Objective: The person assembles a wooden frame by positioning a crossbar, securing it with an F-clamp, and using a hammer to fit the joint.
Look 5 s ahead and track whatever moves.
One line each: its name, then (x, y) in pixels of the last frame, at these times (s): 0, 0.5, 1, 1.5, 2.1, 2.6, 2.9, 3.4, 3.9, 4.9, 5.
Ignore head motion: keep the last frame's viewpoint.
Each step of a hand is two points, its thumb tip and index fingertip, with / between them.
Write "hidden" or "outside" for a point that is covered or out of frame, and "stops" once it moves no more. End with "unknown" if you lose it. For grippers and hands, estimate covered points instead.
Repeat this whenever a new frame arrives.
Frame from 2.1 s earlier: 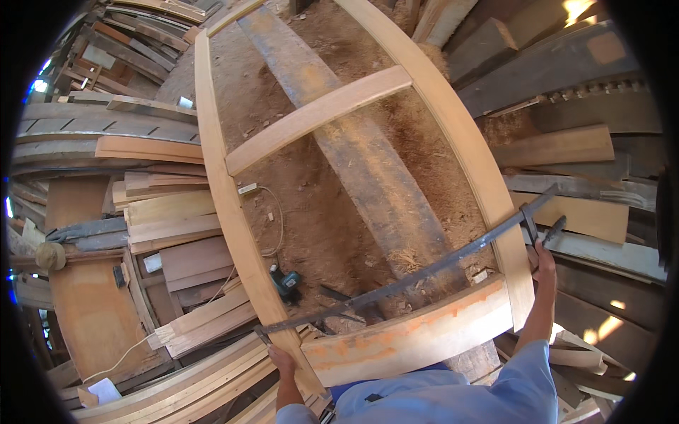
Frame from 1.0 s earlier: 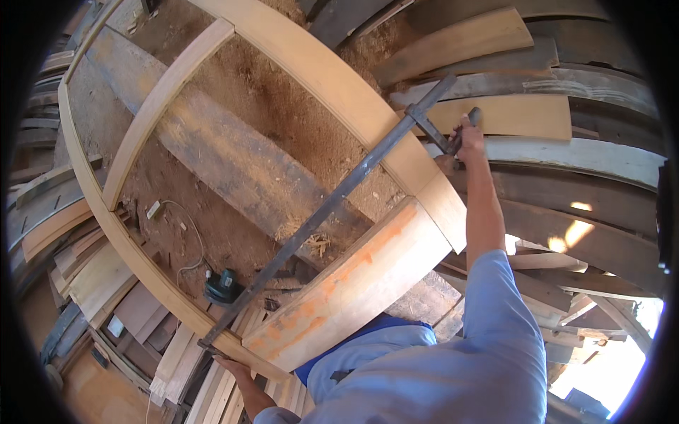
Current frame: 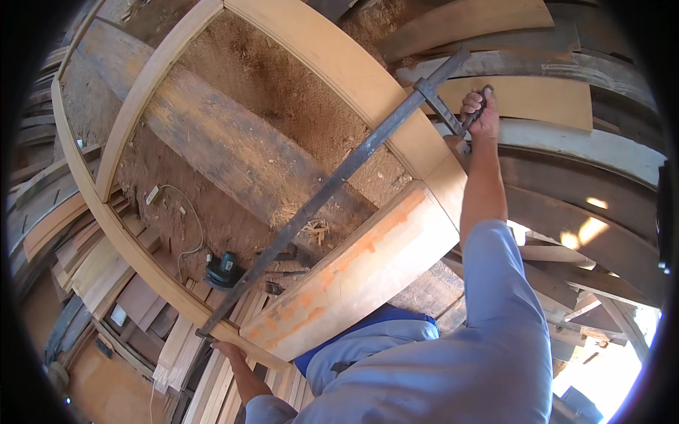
long metal F-clamp: (339, 177) (343, 182) (342, 184) (343, 182) (343, 183) (340, 183) (340, 185) (335, 176) (329, 165) stops
left hand: (210, 342)/(223, 332) (211, 343)/(223, 331) (213, 345)/(226, 338) (212, 341)/(224, 333) (211, 341)/(223, 332) (213, 342)/(225, 335) (212, 342)/(221, 337) (410, 209)/(387, 184) (427, 188)/(419, 180) (397, 159)/(396, 173) (397, 159)/(396, 175)
right hand: (491, 88)/(479, 91) (489, 93)/(480, 96) (480, 87)/(474, 91) (476, 90)/(473, 96) (482, 91)/(477, 97) (474, 90)/(472, 97) (485, 93)/(479, 97) (480, 90)/(472, 92) (466, 89)/(467, 95) (481, 92)/(472, 90) (486, 95)/(480, 92)

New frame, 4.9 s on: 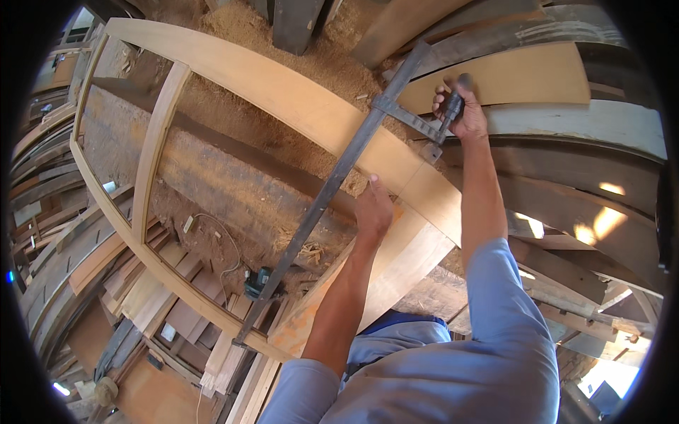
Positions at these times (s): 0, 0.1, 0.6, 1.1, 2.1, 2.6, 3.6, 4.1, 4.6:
long metal F-clamp: (333, 183) (334, 182) (332, 184) (334, 186) (328, 187) (303, 200) stops
light wooden frame with crossbars: (242, 185) (243, 184) (242, 183) (243, 183) (239, 186) (240, 186) (243, 235) (239, 249) (239, 257)
left hand: (375, 175)/(384, 186) (376, 175)/(384, 188) (373, 175)/(382, 185) (376, 174)/(384, 186) (378, 172)/(384, 186) (395, 184)/(387, 175) (327, 361)/(316, 367) (315, 350)/(298, 351) (282, 340)/(284, 329)
right hand: (457, 83)/(448, 82) (463, 84)/(456, 83) (451, 85)/(446, 85) (450, 83)/(449, 88) (448, 83)/(448, 93) (495, 239)/(498, 237) (468, 249)/(473, 246) (479, 234)/(481, 234) (419, 275)/(438, 254)

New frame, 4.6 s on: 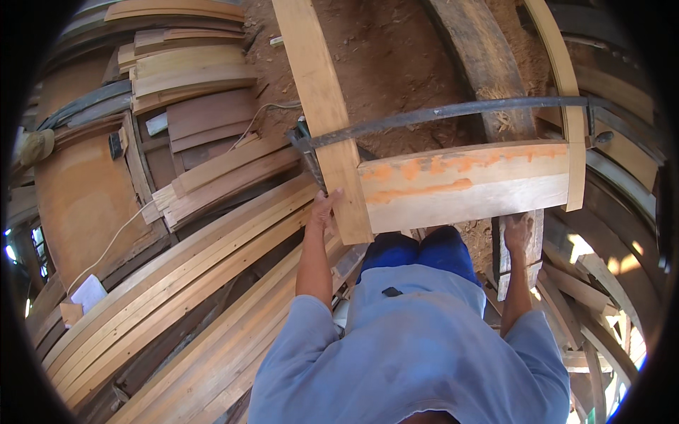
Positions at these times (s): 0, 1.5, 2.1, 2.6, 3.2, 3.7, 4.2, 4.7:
light wooden frame with crossbars: (435, 69) (395, 85) stops
left hand: (342, 190)/(340, 184) (390, 262)/(394, 262) (361, 186)/(357, 184) (369, 172)/(362, 158) (372, 156)/(365, 153) (373, 163)/(368, 157) (366, 163)/(365, 160) (365, 213)/(363, 209)
right hand: (510, 217)/(527, 214) (522, 199)/(524, 194) (512, 235)/(529, 226) (572, 184)/(580, 184) (559, 187)/(557, 197) (561, 188)/(558, 196) (558, 190)/(552, 202) (540, 184)/(543, 190)

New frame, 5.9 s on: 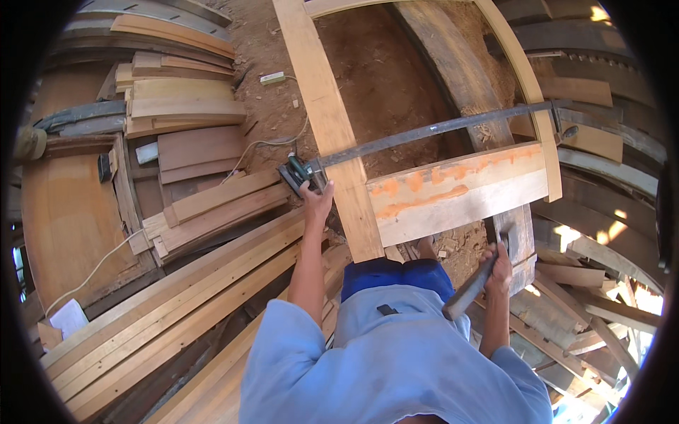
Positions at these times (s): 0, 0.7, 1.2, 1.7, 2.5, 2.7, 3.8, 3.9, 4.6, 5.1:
hatchet-shaped hammer: (480, 276) (471, 273) (469, 274) (428, 277) (432, 267) (411, 260) (392, 255) (396, 254) (508, 276) (526, 234)
left hand: (330, 183)/(310, 182) (330, 174)/(325, 180) (328, 173)/(322, 175) (330, 175)/(322, 177) (396, 185)/(378, 177) (402, 180)/(376, 178) (400, 180)/(379, 178) (399, 180)/(379, 179) (399, 177)/(380, 175) (386, 177)/(373, 176)
right hand: (500, 241)/(493, 245) (485, 245)/(480, 250) (478, 242)/(473, 248) (430, 250)/(425, 255) (424, 276)/(434, 257) (407, 258)/(411, 251) (385, 257)/(391, 251) (395, 261)/(403, 254) (523, 260)/(519, 261) (535, 215)/(531, 218)

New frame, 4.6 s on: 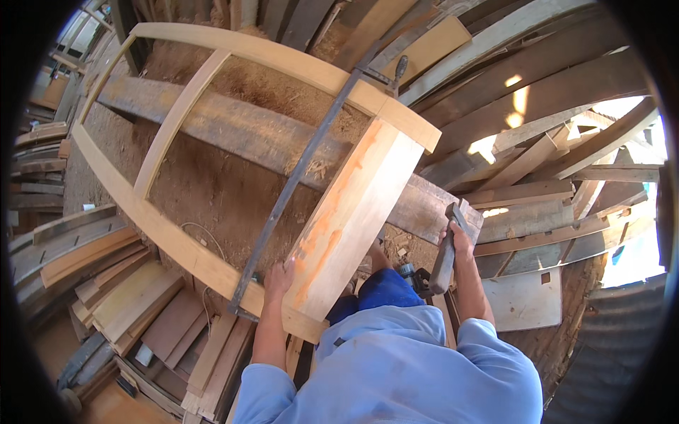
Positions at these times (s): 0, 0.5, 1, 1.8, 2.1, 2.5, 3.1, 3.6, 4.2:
hatchet-shaped hammer: (450, 244) (438, 192) (468, 191) (433, 92) (393, 79) (375, 90) (376, 90) (378, 86) (448, 183)
left hand: (292, 260)/(283, 266) (285, 267)/(280, 270) (342, 197)/(327, 174) (373, 165)/(354, 145) (364, 160)/(340, 150) (363, 159)/(337, 152) (365, 153)/(335, 150) (364, 151)/(335, 148) (366, 147)/(340, 135)
right hand: (451, 221)/(447, 226) (428, 176)/(426, 183) (457, 180)/(456, 189) (437, 112)/(432, 101) (383, 96)/(374, 94) (367, 111)/(368, 113) (369, 109)/(369, 109) (371, 108)/(372, 109) (439, 200)/(445, 200)

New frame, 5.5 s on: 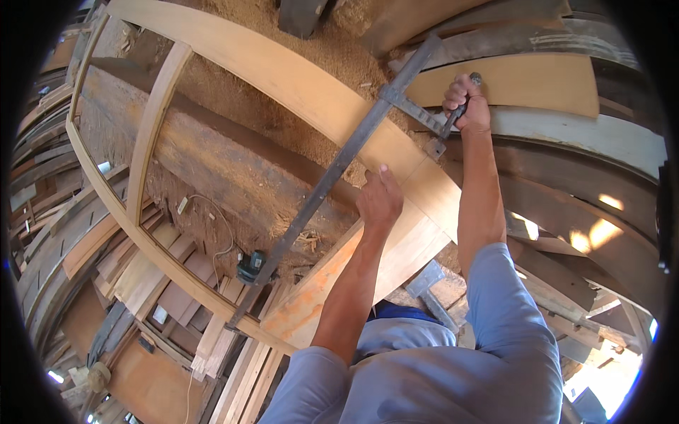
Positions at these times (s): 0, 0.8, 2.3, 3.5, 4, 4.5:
long metal F-clamp: (332, 176) (316, 195) stops
hatchet-shaped hammer: (434, 299) (431, 294) (430, 247) (424, 258) (411, 268) (411, 268)
left hand: (386, 164)/(377, 177) (369, 152)/(390, 158) (398, 175)/(394, 172) (397, 182)/(385, 164) (378, 153)/(374, 167) (377, 151)/(378, 169)
right hand: (463, 75)/(461, 79) (428, 303)/(442, 283) (427, 257)/(437, 246) (415, 269)/(423, 257) (448, 207)/(467, 187) (429, 195)/(443, 174)

